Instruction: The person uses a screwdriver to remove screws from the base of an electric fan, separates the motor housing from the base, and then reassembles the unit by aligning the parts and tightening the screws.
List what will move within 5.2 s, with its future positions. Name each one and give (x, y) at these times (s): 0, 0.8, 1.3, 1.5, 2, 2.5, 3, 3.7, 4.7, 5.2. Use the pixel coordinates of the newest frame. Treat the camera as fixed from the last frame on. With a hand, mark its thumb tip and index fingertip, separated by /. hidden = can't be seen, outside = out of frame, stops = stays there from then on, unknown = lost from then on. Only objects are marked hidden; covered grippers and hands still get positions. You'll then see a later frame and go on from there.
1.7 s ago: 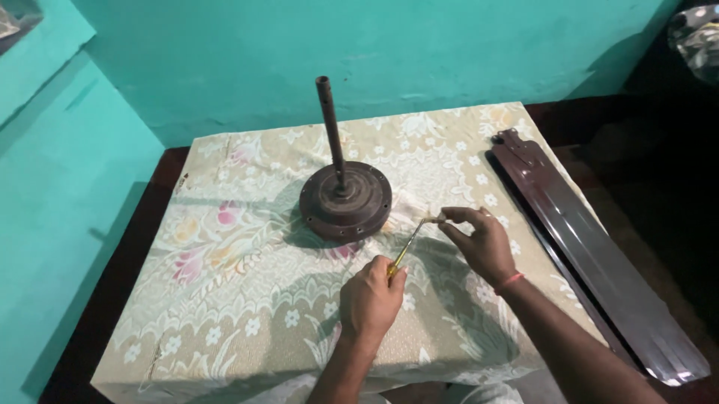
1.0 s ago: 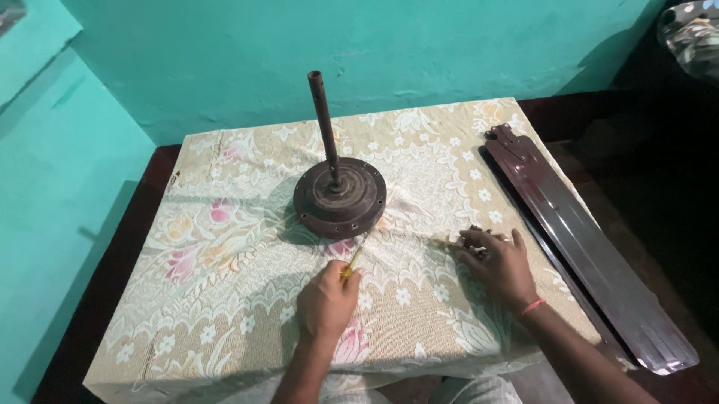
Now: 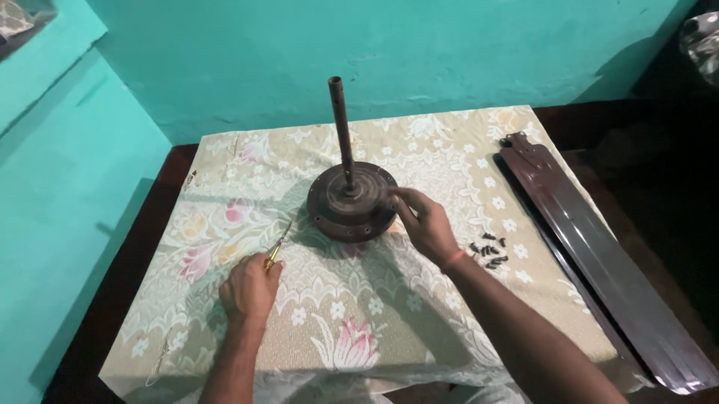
left hand: (280, 266)/(266, 263) (349, 172)/(344, 166) (339, 171)/(345, 164) stops
right hand: (395, 203)/(391, 192) (358, 163)/(349, 165) (357, 171)/(352, 167) (355, 169)/(349, 163) stops

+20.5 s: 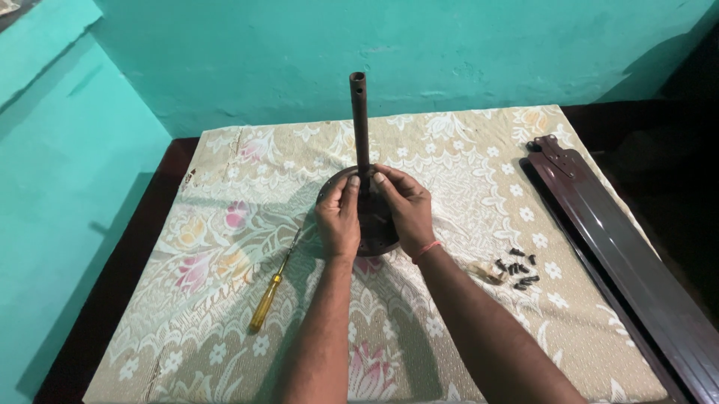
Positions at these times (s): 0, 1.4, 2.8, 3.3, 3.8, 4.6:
small dark nut: hidden hidden (387, 184) (441, 213) (493, 241) (493, 241)
left hand: (355, 180)/(360, 171) (355, 179)/(361, 170) (354, 178)/(359, 173) (356, 177)/(360, 171) (351, 177)/(355, 172) (416, 206)/(422, 206)
right hand: (378, 180)/(376, 168) (380, 179)/(378, 166) (391, 191)/(391, 182) (483, 228)/(482, 221) (493, 227)/(491, 223) (428, 217)/(424, 207)

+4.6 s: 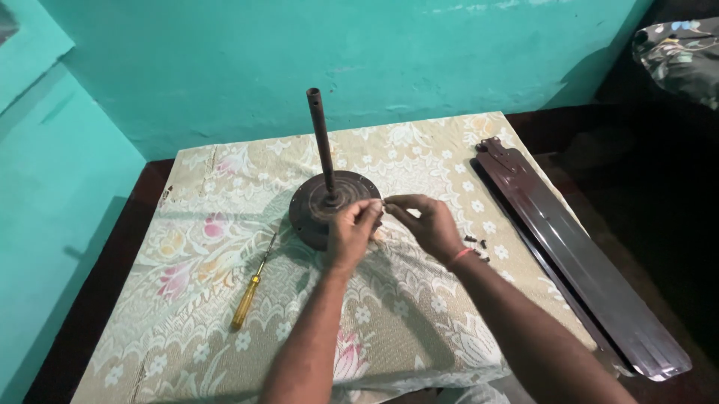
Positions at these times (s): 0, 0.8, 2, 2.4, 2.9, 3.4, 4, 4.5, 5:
yellow-handled screwdriver: (256, 278) hidden (470, 257) (480, 228) (486, 239) stops
brown fan motor cover with rod: (334, 205) (334, 205) (334, 205) (334, 205) (338, 201) (333, 200) (332, 203) (297, 177) (218, 235)
left hand: (377, 205)/(383, 205) (275, 235)/(263, 231) (352, 220)/(345, 225) (326, 185)/(302, 177) (323, 147)/(339, 154) (321, 154)/(334, 181) (323, 149)/(337, 175) (267, 113)/(291, 149) (160, 179)/(195, 210)
right hand: (389, 214)/(385, 206) (448, 235)/(447, 231) (454, 229)/(457, 226) (459, 228)/(472, 223) (349, 250)/(387, 173) (349, 256)/(391, 179) (348, 258)/(386, 182) (353, 255)/(378, 187) (350, 259)/(376, 190)

